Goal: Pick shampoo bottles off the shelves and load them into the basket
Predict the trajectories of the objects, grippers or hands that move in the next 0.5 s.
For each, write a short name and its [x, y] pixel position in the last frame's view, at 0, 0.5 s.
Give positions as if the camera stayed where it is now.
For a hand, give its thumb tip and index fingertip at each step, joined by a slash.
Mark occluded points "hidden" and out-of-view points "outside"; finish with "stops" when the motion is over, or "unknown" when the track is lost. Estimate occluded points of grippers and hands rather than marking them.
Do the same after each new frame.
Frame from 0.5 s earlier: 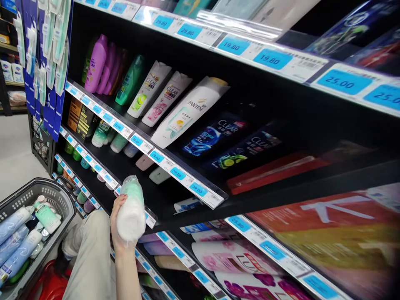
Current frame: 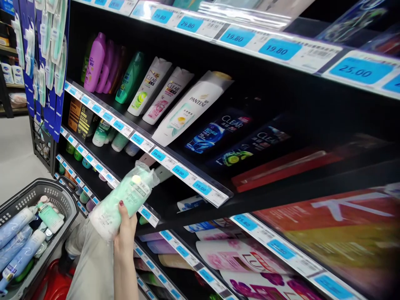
mint green plastic-wrapped bottle: [123, 202] [90, 194]
right hand: [120, 200]/[125, 196] [82, 209]/[92, 196]

